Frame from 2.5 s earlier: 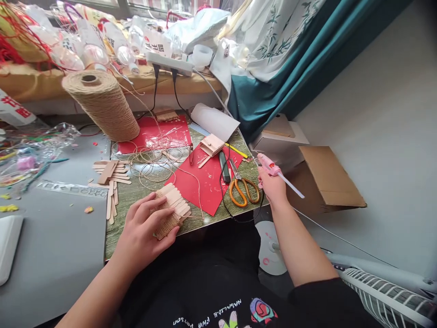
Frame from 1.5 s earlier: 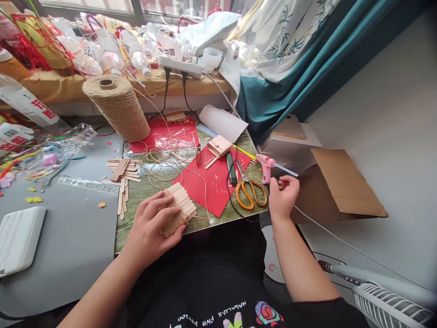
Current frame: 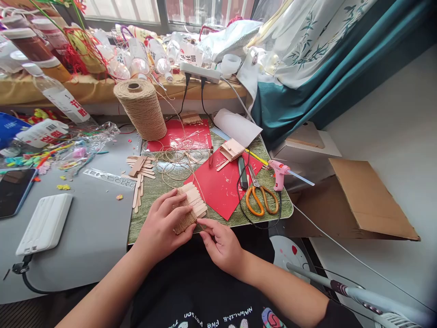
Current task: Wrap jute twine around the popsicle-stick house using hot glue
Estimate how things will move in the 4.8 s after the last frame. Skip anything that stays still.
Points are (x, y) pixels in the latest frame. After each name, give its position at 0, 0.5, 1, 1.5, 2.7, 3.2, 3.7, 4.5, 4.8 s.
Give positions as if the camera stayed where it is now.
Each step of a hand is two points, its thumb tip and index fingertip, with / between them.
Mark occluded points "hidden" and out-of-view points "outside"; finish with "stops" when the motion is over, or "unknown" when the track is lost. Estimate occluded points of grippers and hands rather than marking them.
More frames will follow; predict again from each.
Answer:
twine-wrapped popsicle-stick house: (188, 207) (189, 205) (190, 206) (190, 206) (186, 208) (185, 208) (185, 208) (175, 208) (176, 207)
loose jute twine strand: (203, 196) (202, 197) (202, 199) (209, 195) (199, 181) (198, 180) (198, 179) (189, 177) (188, 177)
left hand: (189, 223)/(192, 210) (187, 224)/(192, 205) (190, 220)/(191, 206) (189, 221)/(191, 206) (188, 222)/(190, 209) (190, 221)/(190, 207) (187, 221)/(190, 206) (171, 224)/(181, 205) (173, 218)/(175, 207)
right hand: (202, 235)/(196, 221) (202, 239)/(193, 223) (204, 240)/(196, 225) (211, 225)/(204, 223) (192, 209)/(192, 211) (190, 205)/(192, 208) (191, 206)/(192, 208) (187, 205)/(186, 206) (186, 201)/(189, 201)

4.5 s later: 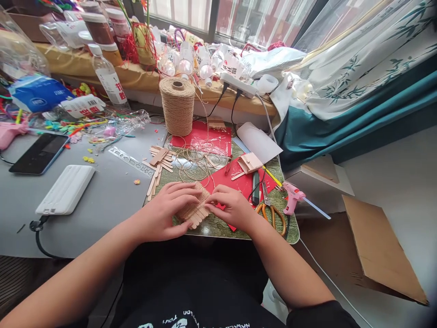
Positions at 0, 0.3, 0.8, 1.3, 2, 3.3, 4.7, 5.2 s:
twine-wrapped popsicle-stick house: (195, 206) (195, 205) (196, 205) (196, 204) (201, 204) (201, 209) (200, 213) (198, 209)
loose jute twine strand: (212, 179) (211, 179) (210, 177) (211, 175) (216, 180) (229, 182) (219, 184) (218, 185)
left hand: (187, 221)/(202, 205) (190, 215)/(194, 204) (188, 214)/(193, 207) (197, 209)/(197, 189) (205, 208)/(201, 190) (190, 230)/(199, 214) (201, 228)/(208, 195) (203, 223)/(199, 180)
right hand: (206, 206)/(205, 206) (206, 201)/(208, 203) (208, 197)/(208, 196) (207, 195)/(208, 195) (212, 193)/(211, 194) (219, 213)/(211, 208) (212, 208)/(211, 208) (213, 210)/(211, 211)

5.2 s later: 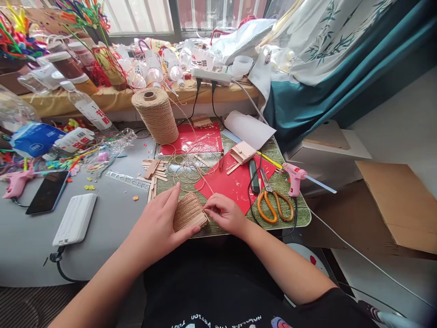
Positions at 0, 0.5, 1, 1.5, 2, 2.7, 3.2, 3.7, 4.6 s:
twine-wrapped popsicle-stick house: (189, 214) (196, 214) (195, 212) (194, 214) (192, 214) (190, 212) (192, 211) (195, 215) (197, 207)
left hand: (198, 227)/(185, 185) (203, 224)/(203, 195) (199, 222)/(199, 192) (200, 225)/(197, 192) (195, 229)/(194, 194) (197, 230)/(186, 193) (189, 215)/(186, 194) (193, 227)/(193, 197) (202, 225)/(203, 199)
right hand: (206, 212)/(205, 213) (207, 213)/(205, 213) (208, 215)/(202, 214) (207, 215)/(201, 214) (208, 216)/(205, 214) (201, 209)/(199, 209) (205, 214)/(203, 213) (210, 216)/(209, 215) (208, 203)/(202, 192)

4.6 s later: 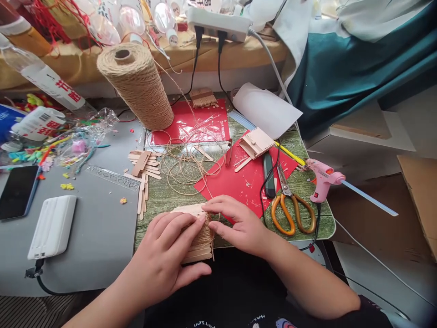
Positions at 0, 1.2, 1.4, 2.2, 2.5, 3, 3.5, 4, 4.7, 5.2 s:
pink hot glue gun: (324, 175) (324, 175) (324, 175) (324, 175) (324, 175) (324, 175) (297, 182) (248, 196) (234, 207) (235, 206)
twine-wrapped popsicle-stick house: (197, 233) (194, 224) (195, 224) (194, 225) (195, 226) (197, 228) (195, 227) (192, 227) (186, 225) (186, 225)
loose jute twine strand: (208, 190) (212, 193) (213, 193) (212, 193) (215, 196) stops
left hand: (203, 254)/(206, 221) (194, 236)/(203, 217) (194, 236)/(204, 218) (194, 235)/(199, 224) (193, 235)/(198, 225) (194, 236)/(201, 228) (194, 235)/(199, 226) (195, 235)/(197, 226) stops
right hand: (212, 226)/(203, 210) (209, 226)/(206, 220) (209, 227)/(206, 218) (210, 227)/(203, 220) (266, 219)/(262, 211) (329, 195)/(350, 194) unknown

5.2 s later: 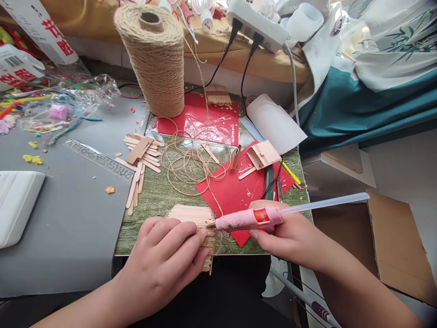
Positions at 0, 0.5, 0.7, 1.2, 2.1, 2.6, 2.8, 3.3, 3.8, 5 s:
pink hot glue gun: (251, 219) (256, 219) (258, 218) (266, 211) (265, 220) (263, 218) (266, 213) (322, 189) (354, 191) (344, 197)
twine-wrapped popsicle-stick house: (195, 232) (196, 232) (196, 232) (199, 234) (202, 234) (202, 231) (202, 231) (203, 233) (206, 236) (205, 242)
left hand: (201, 245)/(205, 236) (201, 244)/(207, 235) (201, 244)/(207, 236) (199, 244)/(204, 230) (198, 242)/(202, 227) (199, 241)/(203, 225) (198, 240)/(203, 225) (201, 243)/(203, 227) (207, 240)/(203, 221) (209, 237)/(203, 220)
right hand: (248, 232)/(223, 222) (253, 230)/(225, 223) (256, 230)/(228, 222) (256, 223)/(239, 210) (251, 235)/(244, 226) (247, 233)/(244, 227) (253, 225)/(243, 216) (297, 202)/(295, 189) (318, 201)/(325, 181) (311, 202)/(317, 193)

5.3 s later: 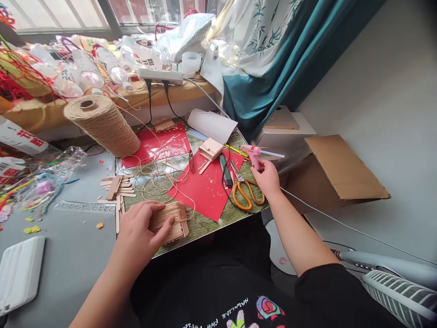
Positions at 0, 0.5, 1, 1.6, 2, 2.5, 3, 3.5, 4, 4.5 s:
left hand: (170, 219)/(164, 209) (170, 219)/(164, 210) (171, 219)/(164, 210) (170, 219)/(163, 210) (170, 219)/(163, 210) (170, 219)/(163, 211) (162, 216)/(163, 212) (162, 227)/(163, 209) (175, 235)/(167, 199) (168, 238)/(155, 203)
right hand: (252, 168)/(256, 162) (256, 167)/(259, 165) (253, 166)/(257, 164) (249, 168)/(254, 166) (260, 165)/(263, 169) (186, 227)/(180, 221) (190, 224)/(185, 226) (188, 221)/(186, 222) (186, 222)/(183, 225) (192, 224)/(181, 221)

